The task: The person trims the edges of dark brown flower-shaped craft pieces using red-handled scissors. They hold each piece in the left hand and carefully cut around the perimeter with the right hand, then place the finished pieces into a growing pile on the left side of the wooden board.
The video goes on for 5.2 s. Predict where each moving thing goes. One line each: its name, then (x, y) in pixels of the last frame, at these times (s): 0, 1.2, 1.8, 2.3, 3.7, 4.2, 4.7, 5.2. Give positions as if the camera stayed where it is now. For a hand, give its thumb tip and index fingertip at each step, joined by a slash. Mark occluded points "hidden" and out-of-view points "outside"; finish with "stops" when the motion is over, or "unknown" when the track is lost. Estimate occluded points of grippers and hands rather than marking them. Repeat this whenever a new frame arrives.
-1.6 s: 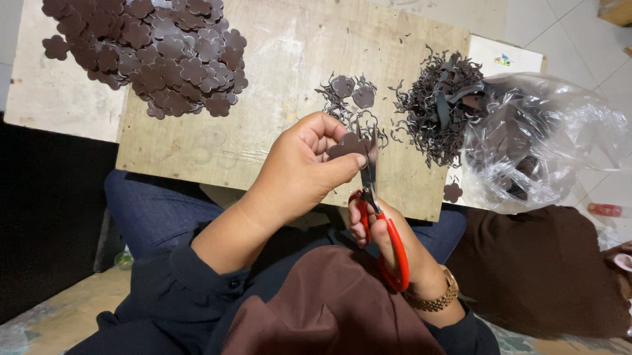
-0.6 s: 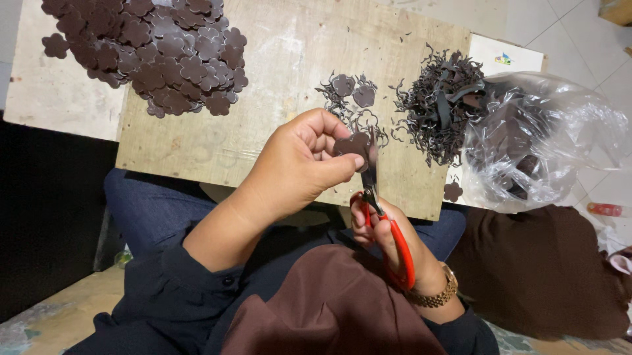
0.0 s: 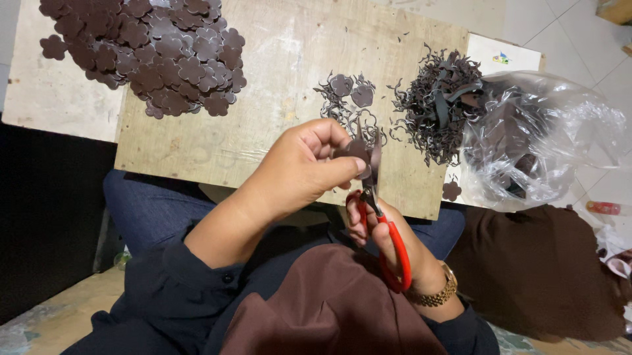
dark brown flower-shaped piece: (354, 156) (371, 162) (351, 150) (346, 145) (337, 150) (338, 150) stops
left hand: (360, 164)/(354, 157) (369, 161)/(361, 161) (352, 148)/(353, 145) (352, 151)/(352, 148) (346, 160)/(340, 136) stops
right hand: (383, 226)/(353, 224) (385, 210)/(352, 215) (380, 210)/(351, 214) (371, 220)/(340, 214) (367, 220)/(342, 222) (370, 220)/(349, 229) stops

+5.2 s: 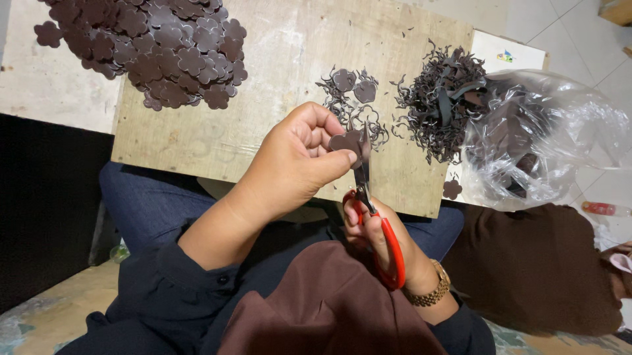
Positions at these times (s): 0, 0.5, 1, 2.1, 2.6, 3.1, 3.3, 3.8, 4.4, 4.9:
red-handled scissors: (365, 200) (363, 199) (366, 199) (371, 200) (374, 200) (374, 195) (380, 191) (368, 198) stops
dark brown flower-shaped piece: (347, 147) (349, 152) (352, 151) (360, 163) (364, 165) (367, 160) (369, 157) (349, 161) (351, 162) (346, 162)
left hand: (350, 156)/(342, 134) (354, 160)/(347, 147) (356, 157)/(352, 150) (359, 168)/(356, 164) (362, 167)/(360, 164) (367, 161)/(360, 161) (367, 161)/(364, 153) (353, 156)/(352, 158) stops
right hand: (377, 219)/(351, 224) (372, 224)/(346, 222) (379, 223)/(348, 222) (383, 224)/(342, 209) (390, 218)/(348, 221) (378, 211)/(354, 215) (385, 202)/(358, 210) (382, 218)/(337, 203) (378, 218)/(339, 196) (377, 215)/(352, 223)

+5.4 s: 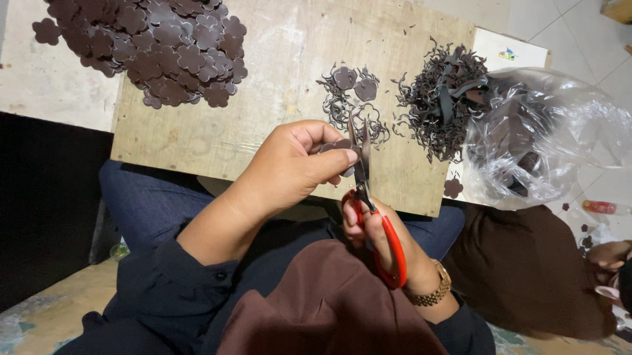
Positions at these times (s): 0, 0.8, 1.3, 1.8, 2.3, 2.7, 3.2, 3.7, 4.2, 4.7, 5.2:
dark brown flower-shaped piece: (340, 155) (343, 151) (357, 138) (348, 144) (345, 144) (343, 143) (342, 143) (346, 147) (353, 157) (363, 164) (358, 161)
left hand: (352, 155)/(349, 157) (347, 154)/(346, 145) (351, 149)/(350, 150) (351, 149)/(351, 159) (348, 146)/(347, 156) (347, 150)/(341, 159) (346, 147)/(344, 156) (348, 152)/(346, 151) (354, 162)/(354, 159) (361, 166)/(357, 168) (357, 163)/(357, 160)
right hand: (375, 215)/(352, 225) (379, 215)/(355, 223) (382, 208)/(360, 222) (381, 211)/(358, 221) (382, 214)/(359, 224) (378, 215)/(351, 223) (378, 210)/(356, 223) (379, 216)/(351, 220) (382, 218)/(345, 220) (387, 209)/(349, 215) (379, 208)/(354, 218)

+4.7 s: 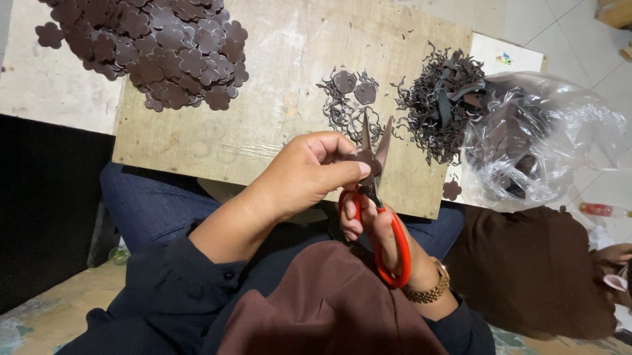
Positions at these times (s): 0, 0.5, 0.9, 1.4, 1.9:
dark brown flower-shaped piece: (363, 167) (359, 164) (355, 158) (353, 154) (344, 146)
left hand: (362, 168)/(358, 170) (358, 165)/(358, 163) (357, 164)/(358, 156) (348, 155)/(358, 152) (348, 152)/(353, 143)
right hand: (388, 211)/(350, 217) (380, 209)/(355, 220) (386, 208)/(361, 218) (382, 205)/(360, 216) (370, 213)/(345, 217)

